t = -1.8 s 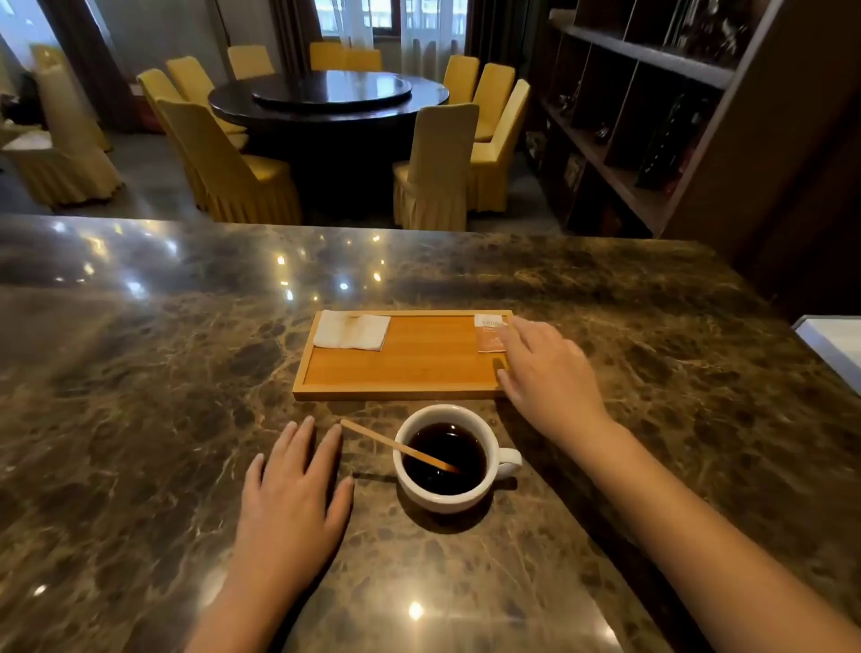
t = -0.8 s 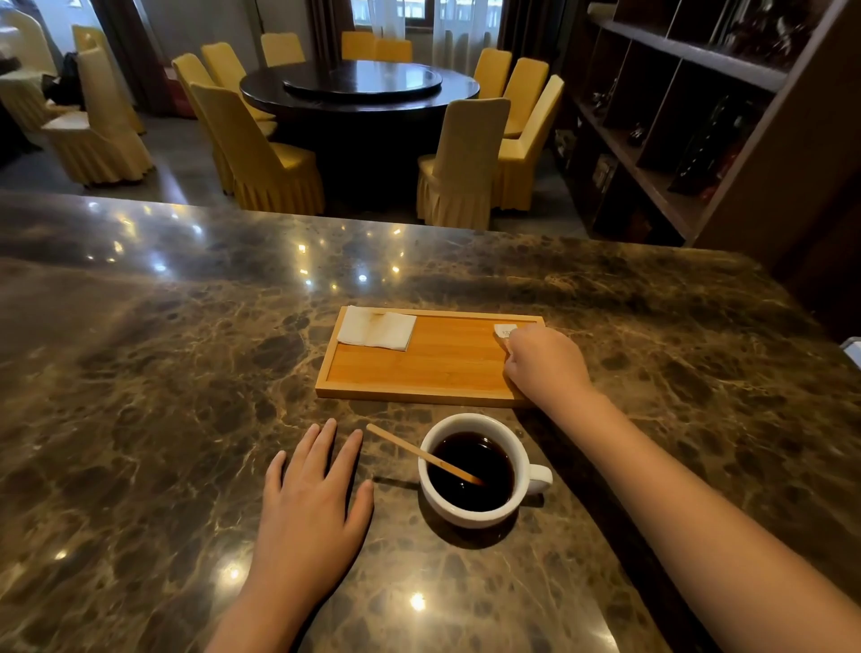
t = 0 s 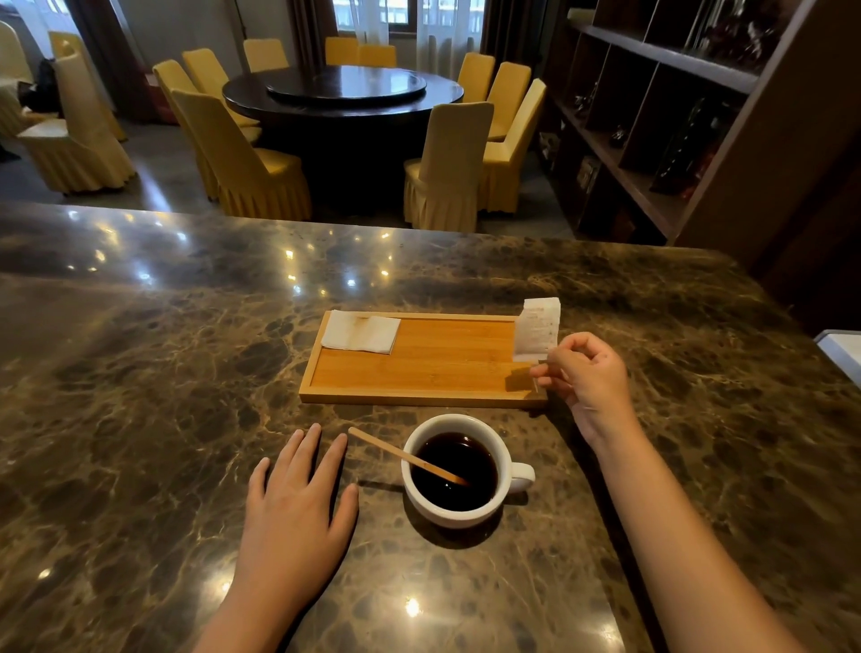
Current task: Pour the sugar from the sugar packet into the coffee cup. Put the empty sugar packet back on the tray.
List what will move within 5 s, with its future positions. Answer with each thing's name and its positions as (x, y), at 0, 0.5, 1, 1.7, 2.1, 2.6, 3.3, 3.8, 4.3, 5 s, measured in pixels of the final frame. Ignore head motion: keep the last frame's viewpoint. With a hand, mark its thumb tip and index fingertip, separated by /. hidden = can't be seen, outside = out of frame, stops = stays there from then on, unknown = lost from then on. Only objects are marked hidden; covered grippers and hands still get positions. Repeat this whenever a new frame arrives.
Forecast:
small sugar packet: (537, 330) (516, 383) (476, 434) (476, 428) (475, 412) (492, 388) (570, 302) (518, 335) (507, 332) (506, 326)
right hand: (546, 352)/(553, 350) (535, 379)/(525, 362) (500, 411)/(475, 395) (497, 410)/(480, 399) (493, 411)/(476, 364) (517, 380)/(503, 380) (569, 325)/(578, 324) (528, 345)/(529, 346) (505, 342)/(513, 341) (529, 322)/(525, 327)

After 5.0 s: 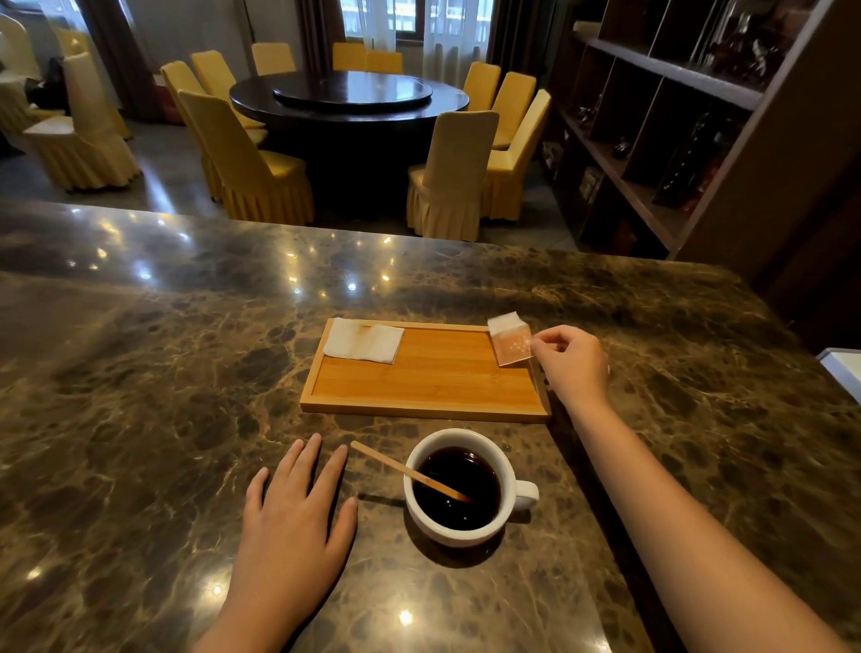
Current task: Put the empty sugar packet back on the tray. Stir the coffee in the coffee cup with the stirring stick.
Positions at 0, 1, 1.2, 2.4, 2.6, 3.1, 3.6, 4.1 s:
wooden stirring stick: (410, 471) (410, 471) (410, 471) (526, 476) (493, 473) (534, 484) (512, 459) (498, 495)
right hand: (534, 335)/(529, 340) (505, 348)/(499, 349) (443, 369)/(437, 351) (538, 463)/(525, 461) (516, 467)/(500, 466) (546, 478)/(528, 485) (530, 454)/(513, 458) (521, 483)/(500, 482)

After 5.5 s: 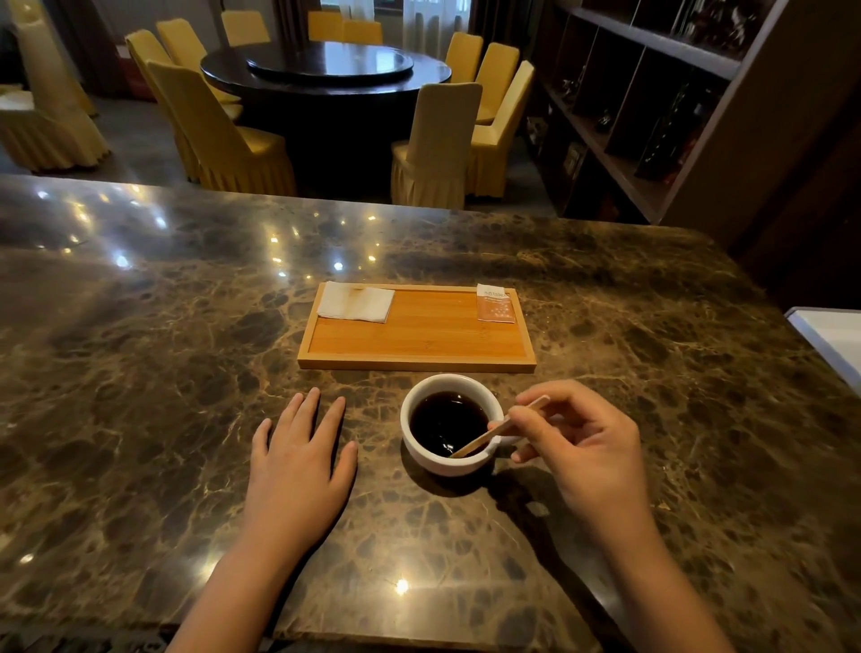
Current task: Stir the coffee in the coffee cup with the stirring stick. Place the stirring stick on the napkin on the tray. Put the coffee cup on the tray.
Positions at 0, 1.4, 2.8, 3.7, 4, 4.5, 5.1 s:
wooden stirring stick: (500, 428) hidden (347, 328) stops
white coffee cup: (452, 424) (452, 424) (453, 424) (457, 405) (463, 325) (440, 280) (432, 289)
right hand: (518, 413)/(510, 408) (358, 322)/(335, 303) (509, 420)/(492, 421) (507, 392)/(503, 417) (510, 314)/(500, 332) (481, 275)/(474, 289) (473, 282)/(468, 298)

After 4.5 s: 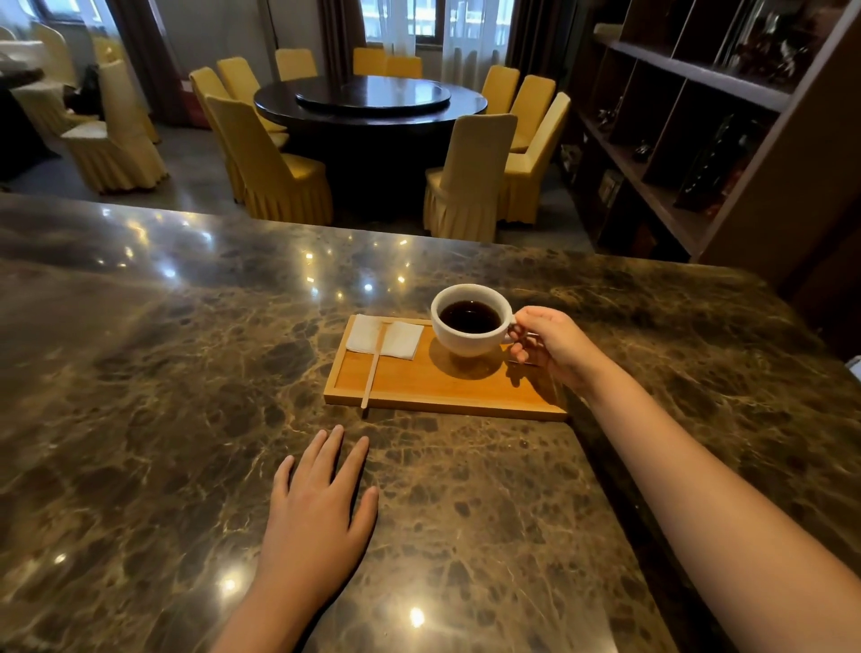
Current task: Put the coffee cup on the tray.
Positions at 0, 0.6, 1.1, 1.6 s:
right hand: (513, 316)/(506, 332) (504, 322)/(499, 340) (505, 322)/(497, 333) (517, 316)/(515, 316)

